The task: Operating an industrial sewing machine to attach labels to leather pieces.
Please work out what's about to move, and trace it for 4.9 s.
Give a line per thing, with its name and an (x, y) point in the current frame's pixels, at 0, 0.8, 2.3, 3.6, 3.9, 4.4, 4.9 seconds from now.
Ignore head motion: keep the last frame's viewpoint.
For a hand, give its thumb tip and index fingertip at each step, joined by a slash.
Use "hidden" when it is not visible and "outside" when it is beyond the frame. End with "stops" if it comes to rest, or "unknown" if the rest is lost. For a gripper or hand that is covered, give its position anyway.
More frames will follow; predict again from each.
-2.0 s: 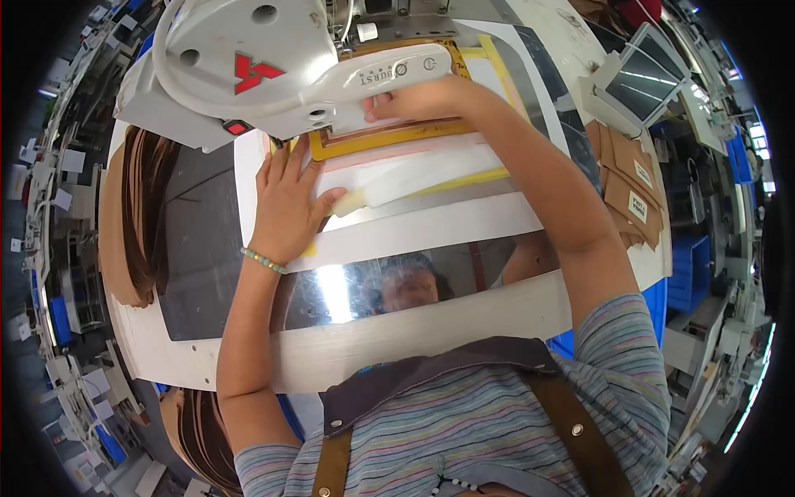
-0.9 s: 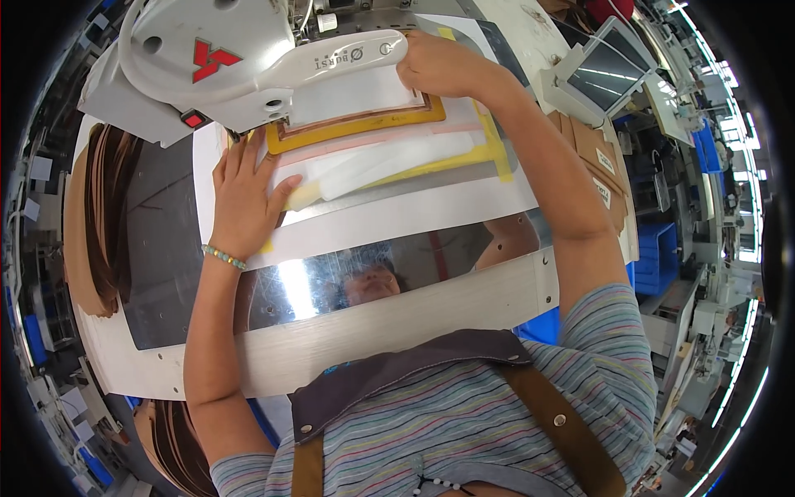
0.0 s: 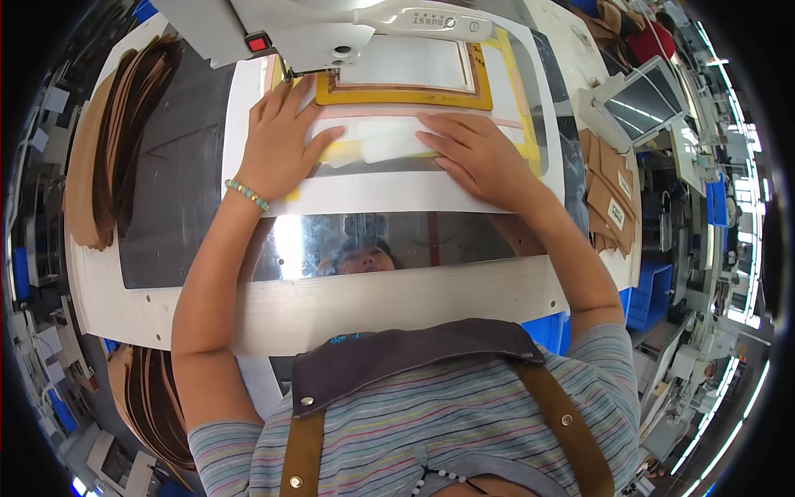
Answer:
large brown leather panel: hidden (89, 164) (203, 138) (416, 67) (417, 69) (413, 68) (408, 72)
left hand: (334, 130)/(319, 102) (105, 149)/(97, 152) (163, 238)/(159, 227) (285, 139)/(295, 107) (285, 140)/(293, 104) (283, 138)/(292, 102) (286, 139)/(287, 107)
right hand: (444, 156)/(421, 139) (439, 181)/(436, 134) (311, 134)/(302, 131) (513, 134)/(519, 109) (511, 141)/(516, 118) (516, 137)/(521, 114) (519, 142)/(518, 121)

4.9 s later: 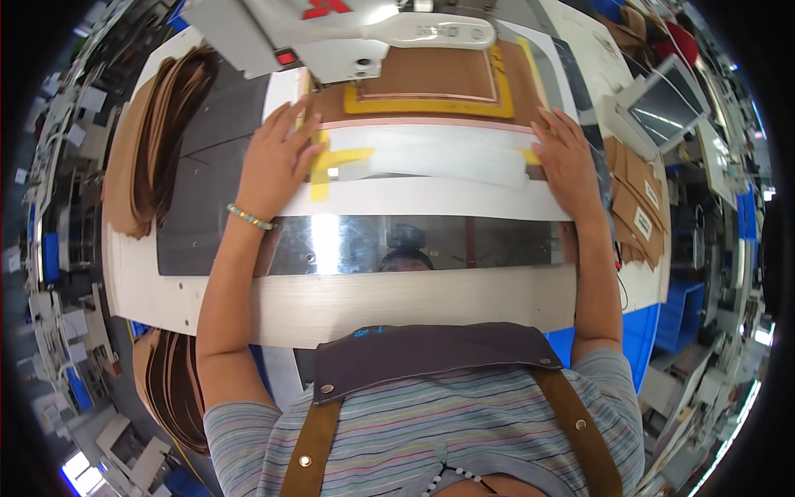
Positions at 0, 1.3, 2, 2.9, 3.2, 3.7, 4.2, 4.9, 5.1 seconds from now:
large brown leather panel: (425, 81) (524, 88) stops
small brown leather piece with white label: hidden hidden (644, 184) (433, 75) (408, 81) (427, 67) (436, 70) (430, 62) (423, 65)
left hand: (313, 145)/(314, 114) (373, 191)/(403, 151) outside/(616, 443) (287, 126)/(303, 101) (308, 105)/(315, 92) (325, 89)/(333, 75) (338, 87)/(354, 68) (307, 91)/(322, 67) (307, 90)/(319, 70)
right hand: (536, 147)/(535, 126) (639, 138)/(638, 120) (654, 185)/(656, 190) (433, 56)/(431, 55) (409, 70)/(405, 67) (390, 97)/(359, 98) (392, 95)/(362, 97) (388, 91)/(363, 92) (382, 79)/(364, 76)

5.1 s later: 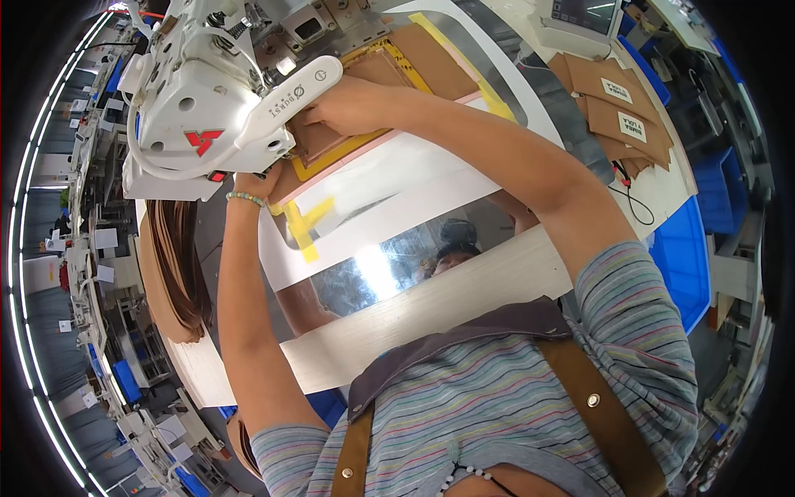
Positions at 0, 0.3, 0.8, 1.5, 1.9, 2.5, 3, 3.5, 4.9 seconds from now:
large brown leather panel: (435, 65) (435, 65) (435, 65) (386, 186) (387, 187) (373, 190) (253, 223) (237, 241) (219, 264)
small brown leather piece with white label: (354, 89) (350, 131) (366, 154) (376, 151) (380, 150) (369, 154) (348, 162) (306, 178) (287, 198)
left hand: (274, 162)/(274, 140) (259, 168)/(257, 158) (272, 210)/(274, 192) (326, 202)/(329, 168) (338, 201)/(339, 165) (353, 196)/(349, 163) (351, 197)/(347, 165) (335, 195)/(331, 164) (328, 242)/(323, 206)
right hand: (322, 125)/(308, 129) (326, 128)/(304, 130) (336, 147)/(319, 151) (432, 125)/(411, 109) (434, 124)/(411, 108) (413, 132)/(393, 114) (383, 149)/(365, 132) (356, 165)/(345, 149) (365, 218)/(339, 215)

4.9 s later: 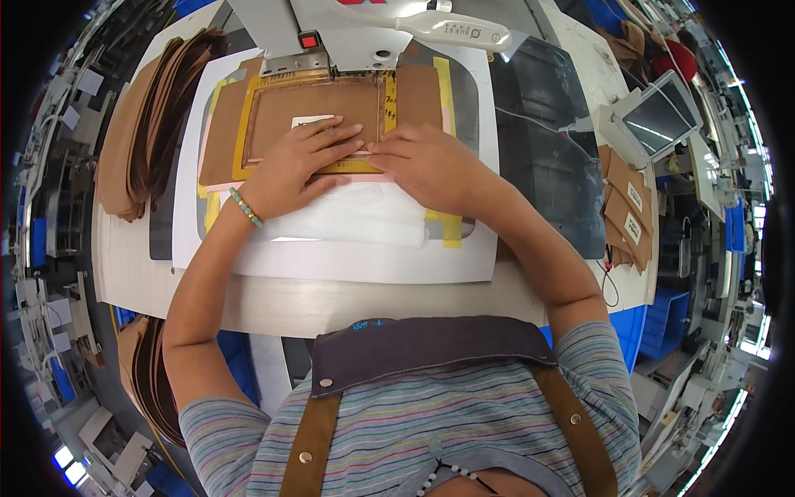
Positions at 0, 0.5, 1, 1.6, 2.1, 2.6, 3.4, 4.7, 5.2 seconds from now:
large brown leather panel: (224, 137) (224, 124) (230, 102) (339, 86) (332, 88) (358, 82) (319, 77) hidden hidden
small brown leather piece with white label: (313, 118) (314, 106) (309, 86) (325, 76) (316, 74) (370, 65) (352, 68) hidden hidden
thin white backing sheet: hidden hidden hidden hidden hidden hidden (399, 157) (497, 124) (494, 75)
left hand: (344, 179)/(360, 142) (345, 168)/(362, 131) (353, 131)/(367, 100) (320, 99)/(324, 78) (226, 103)/(220, 85) (267, 102)/(257, 96) (242, 81)/(250, 84) (136, 295)/(112, 291) (411, 172)/(437, 134)
right hand: (396, 176)/(372, 159) (395, 166)/(374, 148) (389, 157)/(374, 130) (591, 413)/outside (567, 453)/outside (349, 144)/(341, 129) (415, 157)/(413, 147) (510, 121)/(509, 114) (505, 76)/(500, 76)

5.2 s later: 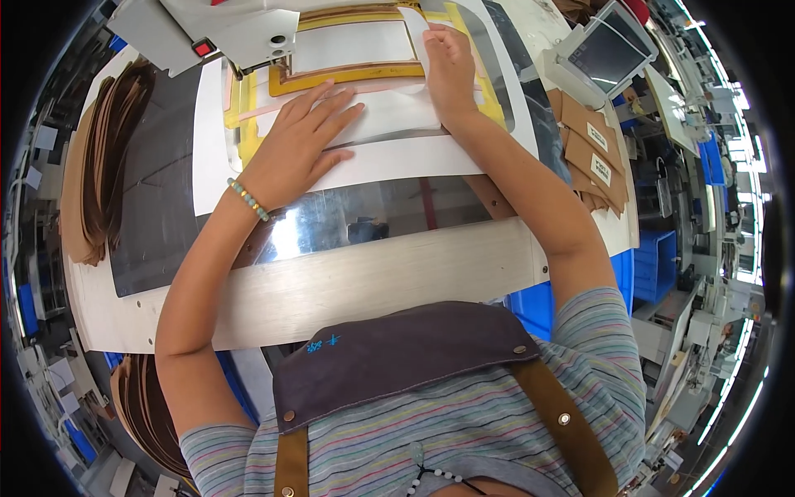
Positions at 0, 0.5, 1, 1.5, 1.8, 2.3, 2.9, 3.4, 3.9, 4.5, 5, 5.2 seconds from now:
large brown leather panel: hidden hidden hidden hidden hidden hidden hidden hidden hidden (74, 185) (84, 150) (76, 151)
thin white backing sheet: (416, 37) (340, 48) (322, 50) (317, 52) (324, 51) (353, 46) (352, 49) (352, 47) (340, 49) (353, 48) stops
left hand: (342, 153)/(361, 109) (260, 125)/(260, 100) (297, 135)/(282, 94) (298, 132)/(281, 93) (301, 128)/(283, 92) (295, 128)/(278, 92) (292, 129)/(277, 91) (294, 127)/(277, 91) (291, 125)/(268, 91) (89, 154)/(89, 157) (93, 150)/(88, 153) (75, 159)/(76, 160)
right hand: (427, 36)/(424, 38) (370, 34)/(371, 33) (347, 70)/(342, 61) (334, 71)/(336, 65) (340, 67)/(347, 62) (406, 54)/(405, 52) (418, 60)/(411, 58) (395, 15)/(395, 21) (357, 54)/(343, 54) (447, 45)/(435, 44) (438, 43)/(427, 42) (437, 43)/(424, 42)

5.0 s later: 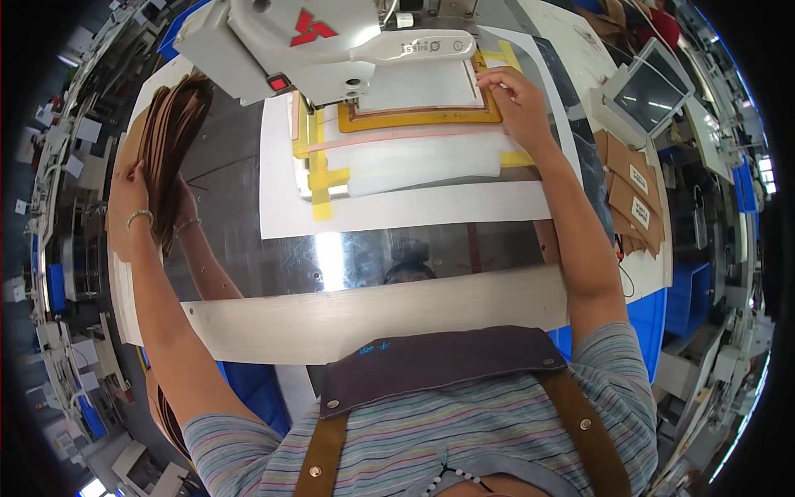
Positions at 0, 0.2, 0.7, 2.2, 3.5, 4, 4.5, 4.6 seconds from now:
large brown leather panel: (128, 162) (118, 161) (190, 165) (415, 86) (412, 89) (408, 90) (418, 92) (420, 91)
left hand: (138, 163)/(132, 165) (117, 169)/(118, 169) (208, 198)/(216, 175) (300, 158)/(321, 135) (307, 166)/(298, 134) (306, 172)/(300, 144) (290, 174)/(291, 146) (289, 173)/(292, 144)
right hand: (491, 85)/(480, 84) (490, 85)/(477, 84) (480, 91)/(465, 87) (525, 132)/(522, 127) (528, 150)/(529, 125) (525, 150)/(528, 124) (517, 150)/(523, 125) (531, 143)/(534, 121)

